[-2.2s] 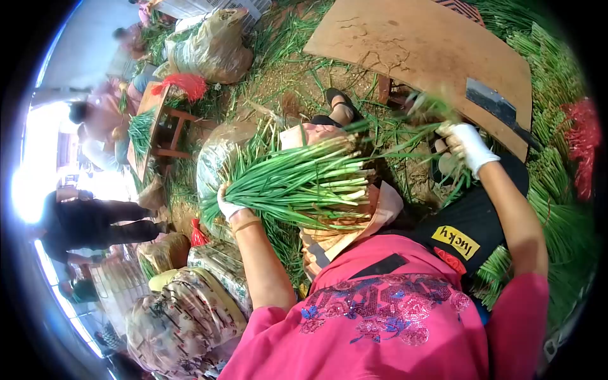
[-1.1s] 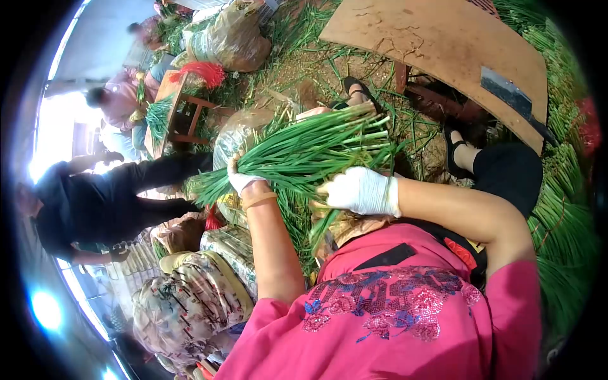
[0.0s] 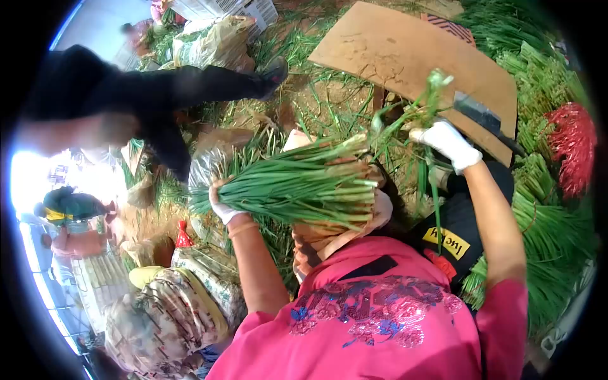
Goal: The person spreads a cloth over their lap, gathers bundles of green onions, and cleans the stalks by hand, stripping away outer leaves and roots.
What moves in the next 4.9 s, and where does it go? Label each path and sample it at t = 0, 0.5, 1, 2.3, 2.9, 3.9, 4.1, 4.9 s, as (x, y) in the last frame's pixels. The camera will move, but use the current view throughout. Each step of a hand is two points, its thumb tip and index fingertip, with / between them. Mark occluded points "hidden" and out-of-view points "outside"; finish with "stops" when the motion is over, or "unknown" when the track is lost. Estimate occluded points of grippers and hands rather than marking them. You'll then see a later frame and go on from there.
bunch of green onions: (290, 185) (276, 184) (280, 179) (264, 206) (266, 209) (244, 195) (234, 193) (257, 193)
left hand: (213, 185)/(219, 183) (207, 180)/(210, 174) (206, 171)/(201, 160) (175, 215)/(169, 211) (174, 216)/(168, 211) (170, 203)/(158, 186) (170, 193)/(160, 176) (182, 192)/(187, 193)
right hand: (414, 134)/(414, 135) (371, 148)/(375, 144) (320, 159)/(321, 167) (346, 202)/(352, 200) (352, 181)/(355, 177) (364, 85)/(358, 94) (298, 162)/(289, 147) (470, 72)/(461, 81)

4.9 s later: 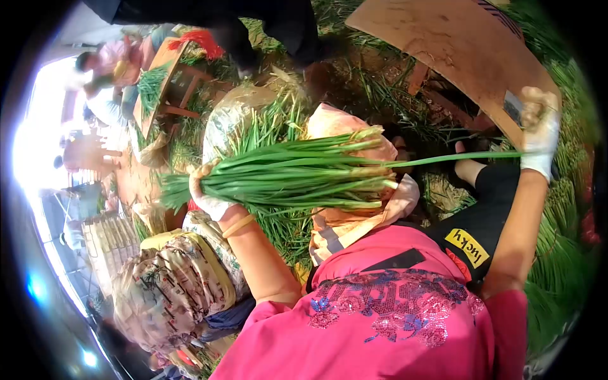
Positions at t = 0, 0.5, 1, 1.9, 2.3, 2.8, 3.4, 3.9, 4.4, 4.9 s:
bunch of green onions: (280, 176) (284, 183) (298, 176) (306, 166) (302, 161) (299, 159) (312, 152) (314, 151) (313, 146) (319, 150)
left hand: (193, 174)/(199, 175) (191, 180)/(188, 171) (205, 174)/(212, 166) (234, 179)/(240, 173) (221, 179)/(228, 170) (223, 167)/(226, 164) (262, 175)/(269, 163) (263, 181)/(272, 166) (269, 178)/(278, 163) (262, 174)/(267, 164)
right hand: (539, 90)/(529, 95) (384, 160)/(382, 155) (449, 81)/(436, 87) (431, 122)/(417, 115) (478, 103)/(485, 120) (365, 157)/(368, 161) (473, 180)/(481, 175) (465, 129)/(460, 130) (412, 119)/(401, 124) (428, 180)/(426, 149)

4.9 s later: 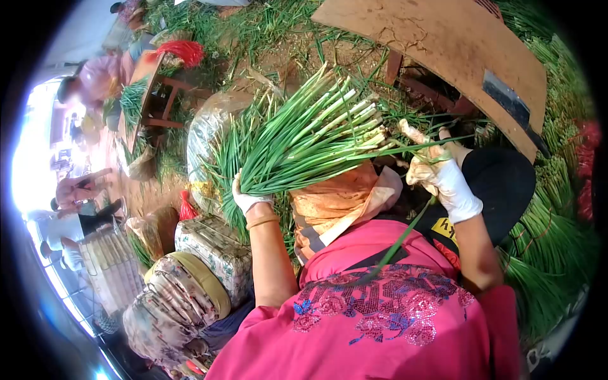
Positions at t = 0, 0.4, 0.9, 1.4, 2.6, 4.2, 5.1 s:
bunch of green onions: (295, 147) (290, 145) (282, 164) (293, 153) (299, 155) (298, 158) (285, 169)
left hand: (235, 178)/(240, 167) (234, 177)/(238, 165) (230, 175)/(233, 173) (231, 172)/(235, 170) (222, 183)/(229, 178) (225, 181)/(229, 179) (209, 180)/(209, 175)
right hand: (412, 165)/(407, 131) (504, 108)/(499, 112) (391, 153)/(383, 154) (406, 134)/(399, 138) (392, 183)/(393, 178) (416, 112)/(419, 113) (369, 128)/(377, 124)

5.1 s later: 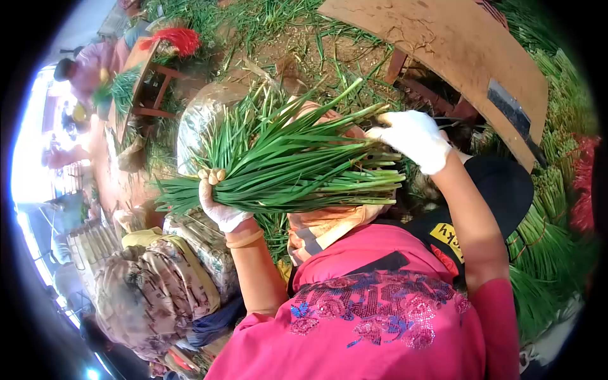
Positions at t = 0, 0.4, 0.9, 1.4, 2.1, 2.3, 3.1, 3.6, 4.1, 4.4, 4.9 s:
bunch of green onions: (285, 171) (283, 172) (285, 173) (290, 170) (274, 180) (271, 181) (270, 175) (244, 189) (186, 232) (282, 214) (270, 202)
left hand: (204, 182)/(204, 177) (206, 179)/(205, 174) (205, 182)/(209, 180) (210, 179)/(213, 175) (200, 190)/(201, 184) (200, 189)/(201, 184) (195, 184)/(199, 180) (201, 193)/(206, 191) (152, 216)/(152, 200) (219, 209)/(216, 205) (206, 195)/(210, 192)
right hand: (374, 134)/(382, 129) (404, 115)/(401, 128) (368, 171)/(375, 161) (459, 161)/(459, 168) (342, 177)/(344, 177) (354, 181)/(354, 186) (457, 103)/(455, 96) (390, 208)/(385, 193) (414, 220)/(413, 199) (489, 139)/(485, 118) (353, 232)/(340, 224)

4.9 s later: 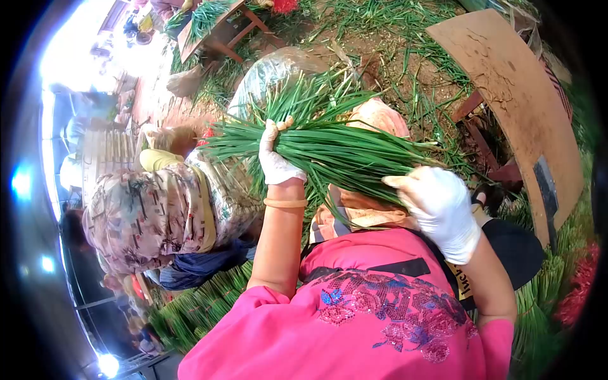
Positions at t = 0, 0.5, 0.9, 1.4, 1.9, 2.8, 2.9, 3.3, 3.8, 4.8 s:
bunch of green onions: (328, 155) (319, 146) (331, 151) (324, 147) (343, 160) (331, 164) (332, 163) (334, 166) (333, 167) (342, 165)
left hand: (273, 125)/(277, 124) (278, 121)/(274, 116) (276, 121)/(277, 122) (277, 123)/(277, 121) (272, 130)/(276, 130) (256, 131)/(258, 130) (258, 129)/(260, 130) (263, 127)/(261, 125) (258, 130)/(262, 129) (271, 143)/(277, 144)
right hand: (405, 193)/(399, 181) (345, 167)/(348, 162) (400, 164)/(404, 165) (366, 147)/(366, 154) (497, 193)/(500, 184) (412, 204)/(406, 198) (413, 209)/(411, 201) (409, 205)/(403, 205) (413, 188)/(414, 182) (433, 192)/(433, 169)

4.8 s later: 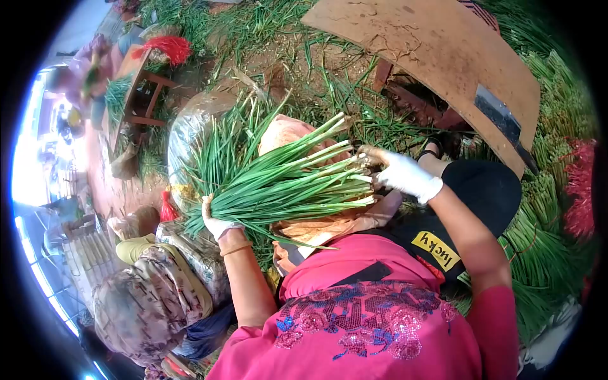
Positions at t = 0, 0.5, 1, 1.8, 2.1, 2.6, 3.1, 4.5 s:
bunch of green onions: (280, 188) (280, 185) (281, 192) (272, 198) (273, 195) (248, 201) (200, 221) (267, 220)
left hand: (206, 198)/(212, 196) (208, 199)/(215, 195) (204, 201)/(207, 198) (193, 199)/(194, 197) (191, 198)/(190, 194) (182, 199)/(181, 197) (172, 212)/(174, 205) (193, 238)/(198, 222)
right hand: (375, 177)/(366, 154) (430, 115)/(420, 120) (407, 126)/(400, 134) (354, 144)/(351, 148) (352, 154)/(349, 154) (355, 110)/(357, 104) (273, 162)/(279, 159) (343, 213)/(319, 177)

